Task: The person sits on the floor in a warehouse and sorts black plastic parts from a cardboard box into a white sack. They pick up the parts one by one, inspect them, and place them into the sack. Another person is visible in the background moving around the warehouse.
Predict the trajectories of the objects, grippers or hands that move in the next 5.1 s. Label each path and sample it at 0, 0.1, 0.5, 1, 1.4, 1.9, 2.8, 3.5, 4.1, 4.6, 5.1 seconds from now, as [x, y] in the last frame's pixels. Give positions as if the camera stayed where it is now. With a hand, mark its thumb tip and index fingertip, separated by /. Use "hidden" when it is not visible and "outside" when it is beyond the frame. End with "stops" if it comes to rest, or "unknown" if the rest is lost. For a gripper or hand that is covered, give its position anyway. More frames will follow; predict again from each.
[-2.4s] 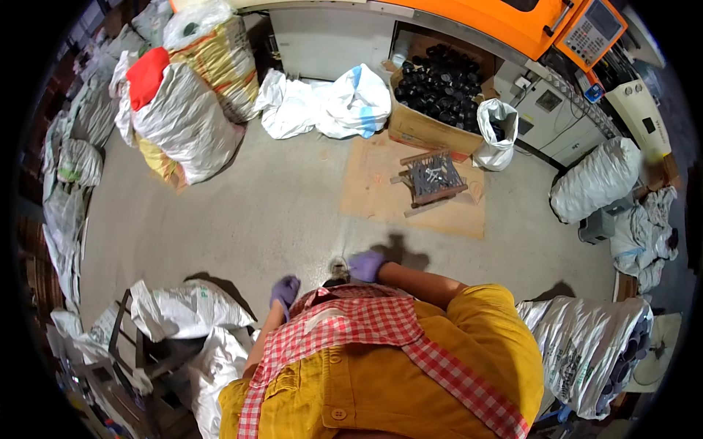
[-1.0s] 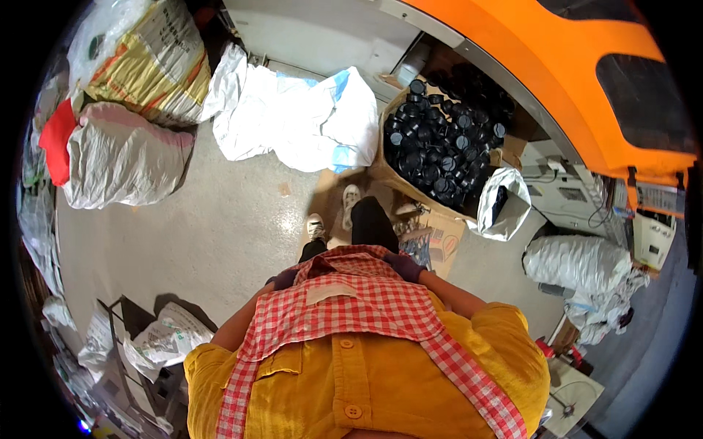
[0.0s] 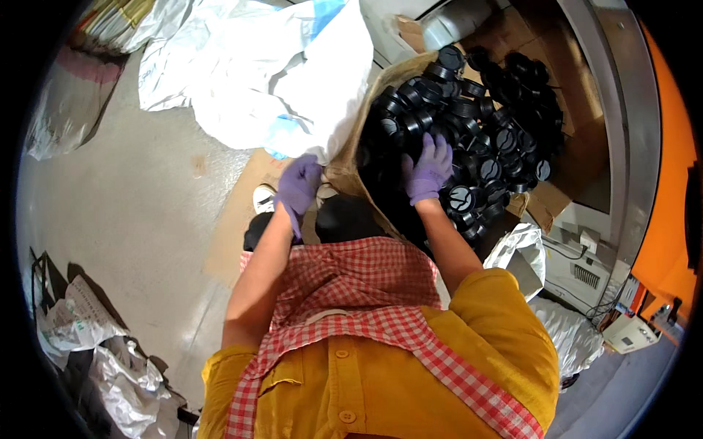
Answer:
black plastic cap: hidden hidden hidden hidden [411, 203] [415, 223] [351, 329] [359, 161] [322, 163] stops
black plastic cap: hidden hidden hidden hidden [415, 222] [452, 233] [451, 301] [330, 122] hidden hidden hidden
black plastic cap: hidden hidden hidden hidden hidden hidden hidden [400, 159] [392, 227] [393, 345] [410, 293]
black plastic cap: hidden hidden hidden hidden hidden hidden hidden hidden [447, 269] [424, 327] [418, 293]
left hand: [318, 173]/[318, 163] [316, 156]/[312, 147] [305, 172]/[299, 159] [349, 227]/[347, 213] [409, 232]/[405, 200] [413, 220]/[407, 182] [346, 325]/[355, 287] [346, 162]/[327, 112] [396, 235]/[396, 201] [387, 348]/[407, 343] [410, 302]/[422, 274]
right hand: [405, 156]/[425, 137] [408, 164]/[422, 154] [418, 178]/[418, 174] [407, 207]/[412, 205] [410, 223]/[412, 216] [447, 233]/[454, 215] [454, 287]/[447, 290] [411, 160]/[410, 154] [433, 262]/[446, 262] [406, 336]/[391, 331] [425, 241]/[420, 225]

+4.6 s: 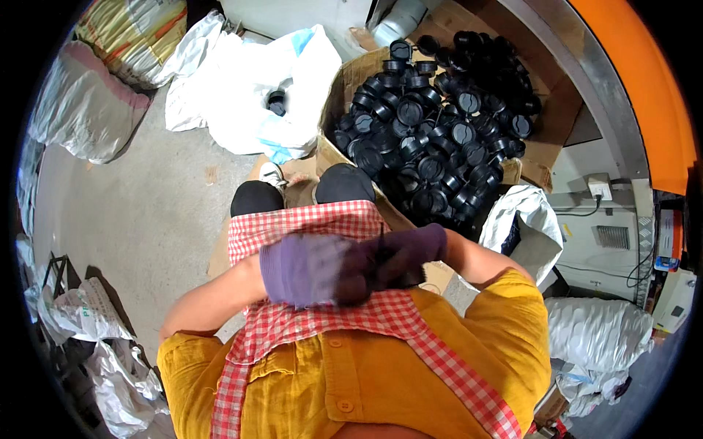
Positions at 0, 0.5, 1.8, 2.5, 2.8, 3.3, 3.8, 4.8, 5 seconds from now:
black plastic cap: [349, 274] [355, 198] [291, 89] hidden hidden hidden hidden hidden hidden
black plastic cap: [398, 269] [374, 213] hidden hidden hidden hidden hidden hidden hidden
black plastic cap: hidden hidden [357, 176] [331, 247] [252, 184] [363, 202] [301, 98] hidden hidden
black plastic cap: hidden hidden [405, 174] [383, 264] [436, 252] [387, 223] hidden hidden hidden
black plastic cap: hidden hidden hidden hidden hidden hidden [431, 169] [281, 231] [350, 216]
black plastic cap: hidden hidden hidden hidden hidden hidden hidden [444, 252] [382, 235]
left hand: [345, 283]/[367, 273] [352, 201]/[366, 180] [360, 168]/[363, 149] [327, 251]/[347, 236] [256, 189]/[263, 173] [370, 214]/[386, 194] [344, 163]/[343, 117] [293, 239]/[315, 215] [355, 224]/[370, 189]
right hand: [376, 280]/[359, 275] [373, 161]/[367, 149] [422, 173]/[424, 152] [362, 264]/[353, 253] [415, 230]/[406, 230] [393, 174]/[390, 167] [425, 186]/[424, 181] [417, 250]/[413, 255] [397, 205]/[384, 208]

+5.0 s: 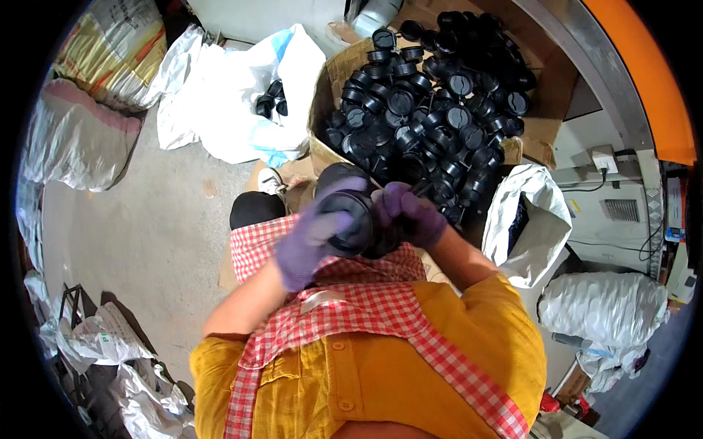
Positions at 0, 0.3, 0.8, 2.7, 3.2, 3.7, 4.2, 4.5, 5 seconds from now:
black plastic cap: [346, 219] [357, 201] [280, 99] hidden hidden hidden hidden hidden hidden
black plastic cap: [381, 236] [385, 221] hidden hidden hidden hidden hidden hidden hidden
black plastic cap: hidden hidden hidden [266, 210] [365, 200] hidden hidden hidden hidden
black plastic cap: hidden hidden hidden [448, 235] [385, 214] hidden hidden hidden hidden
black plastic cap: hidden hidden hidden hidden hidden hidden [359, 182] [339, 264] [354, 206]
black plastic cap: hidden hidden hidden hidden hidden hidden [408, 190] [389, 261] [382, 215]
left hand: [351, 228]/[363, 190] [367, 214]/[380, 185] [335, 151]/[329, 102] [278, 222]/[288, 189] [376, 217]/[390, 186] [340, 171]/[334, 138] [366, 174]/[370, 168] [328, 251]/[338, 235] [360, 215]/[371, 188]
right hand: [393, 203]/[381, 207] [372, 164]/[369, 151] [435, 146]/[435, 128] [434, 218]/[431, 220] [394, 157]/[394, 146] [405, 173]/[399, 166] [387, 197]/[385, 175] [380, 267]/[371, 256] [376, 187]/[378, 180]

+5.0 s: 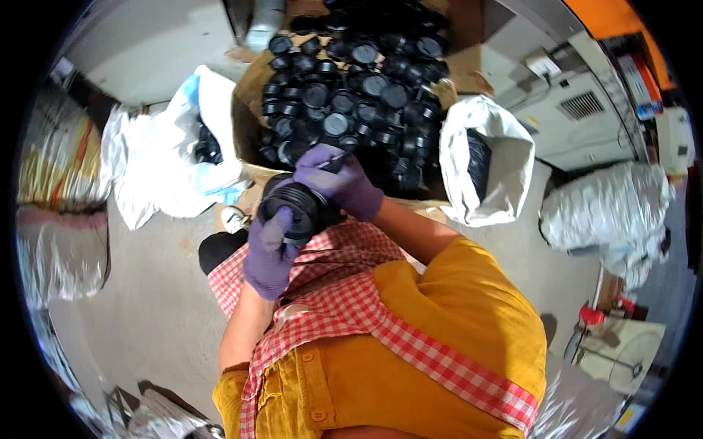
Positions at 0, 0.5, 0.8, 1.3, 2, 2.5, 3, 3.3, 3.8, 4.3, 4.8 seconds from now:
black plastic cap: [290, 213] [292, 200] [212, 175] [194, 158] hidden hidden hidden hidden hidden hidden hidden
black plastic cap: [319, 211] [316, 210] [189, 174] hidden hidden hidden hidden hidden hidden hidden hidden
black plastic cap: hidden hidden hidden hidden hidden [341, 99] [265, 205] [295, 242] [242, 238] [254, 196] hidden
black plastic cap: hidden hidden hidden hidden hidden hidden [312, 197] [323, 216] [373, 210] [273, 190] hidden
left hand: [291, 220]/[296, 190] [307, 217]/[315, 185] [198, 181]/[180, 165] [202, 171]/[184, 178] [263, 188]/[260, 180] [282, 182]/[274, 167] [269, 208]/[261, 195] [295, 232]/[291, 223] [245, 228]/[249, 216] [250, 190]/[237, 161] [270, 164]/[264, 153]
right hand: [302, 187]/[300, 180] [434, 117]/[436, 111] [488, 159]/[503, 153] [448, 126]/[449, 116] [323, 147]/[321, 134] [351, 109]/[350, 106] [326, 213]/[307, 168] [311, 222]/[304, 217] [359, 178]/[357, 196] [336, 126]/[334, 121] [323, 126]/[320, 124]

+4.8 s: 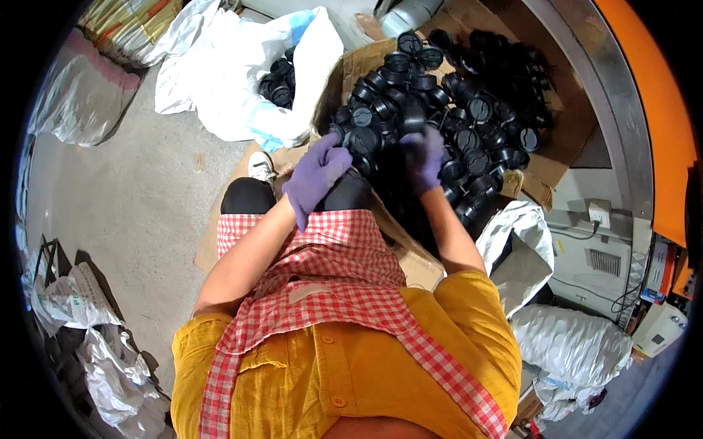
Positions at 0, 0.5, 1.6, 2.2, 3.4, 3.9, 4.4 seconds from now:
black plastic cap: [411, 115] [337, 212] [260, 256] [353, 197] [297, 102] hidden hidden
black plastic cap: [412, 148] [383, 220] [438, 271] [376, 227] hidden hidden hidden
black plastic cap: hidden hidden hidden hidden [338, 231] [286, 238] [355, 215]
black plastic cap: hidden hidden hidden hidden [388, 232] [427, 271] [375, 233]
left hand: [349, 159]/[344, 141] [336, 206]/[348, 185] [278, 270]/[282, 244] [363, 217]/[388, 196] [339, 232]/[354, 209] [299, 245]/[318, 210] [366, 235]/[385, 215]
right hand: [406, 148]/[404, 143] [366, 219]/[368, 198] [417, 253]/[412, 257] [429, 164]/[428, 156] [366, 240]/[367, 207] [416, 247]/[411, 254] [381, 186]/[384, 171]

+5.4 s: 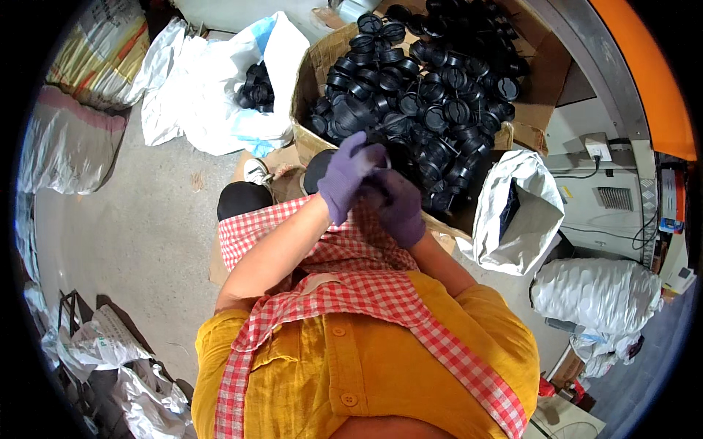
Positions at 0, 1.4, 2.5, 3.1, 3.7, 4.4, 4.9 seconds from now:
black plastic cap: [371, 154] [360, 187] hidden hidden hidden hidden hidden
black plastic cap: hidden hidden [368, 155] [333, 173] [302, 192] [337, 172] hidden
black plastic cap: hidden hidden [404, 175] [383, 189] [362, 203] [356, 186] hidden
left hand: [372, 155]/[374, 143] [361, 206]/[377, 179] [380, 157]/[374, 133] [333, 207]/[338, 185] [288, 178]/[294, 154] [336, 196]/[349, 181] [280, 172]/[272, 146]
right hand: [383, 180]/[383, 168] [373, 159]/[372, 154] [402, 150]/[400, 136] [357, 192]/[356, 195] [359, 159]/[346, 174] [386, 138]/[391, 135] [448, 130]/[459, 124]

